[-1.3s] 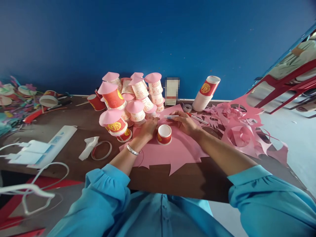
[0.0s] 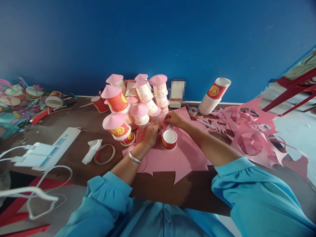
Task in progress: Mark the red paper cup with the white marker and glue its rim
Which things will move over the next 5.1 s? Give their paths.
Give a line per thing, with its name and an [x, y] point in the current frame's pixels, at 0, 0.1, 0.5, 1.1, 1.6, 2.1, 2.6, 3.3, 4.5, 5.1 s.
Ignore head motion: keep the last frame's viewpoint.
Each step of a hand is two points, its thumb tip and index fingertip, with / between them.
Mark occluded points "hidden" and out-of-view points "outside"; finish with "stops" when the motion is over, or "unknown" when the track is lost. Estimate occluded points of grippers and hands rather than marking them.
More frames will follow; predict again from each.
small white glue tube: hidden hidden [179, 123] [181, 125] [175, 126] [170, 130] [189, 133] hidden [199, 134] [199, 134]
left hand: [160, 129]/[162, 128] [160, 129]/[162, 126] [161, 123]/[162, 122] [160, 120]/[165, 120] [170, 127]/[172, 125] [173, 131]/[173, 121] [162, 146]/[164, 148] [156, 144]/[158, 142] [139, 167]/[141, 156] [135, 169]/[139, 162]
right hand: [166, 122]/[164, 123] [167, 121]/[167, 122] [176, 114]/[175, 115] [182, 112]/[178, 116] [182, 115]/[177, 113] [173, 122]/[172, 119] [187, 135]/[185, 132] [182, 140]/[178, 129] [157, 169]/[149, 163] [144, 165]/[138, 152]

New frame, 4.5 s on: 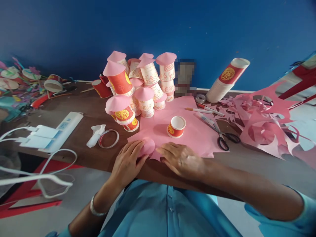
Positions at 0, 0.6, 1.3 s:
pink paper cone: [147, 147] [143, 146] [187, 117]
left hand: [143, 152]/[145, 141] [140, 154]/[143, 147] [165, 118]/[161, 123]
right hand: [161, 155]/[154, 148] [148, 151]/[142, 138] [189, 122]/[189, 113]

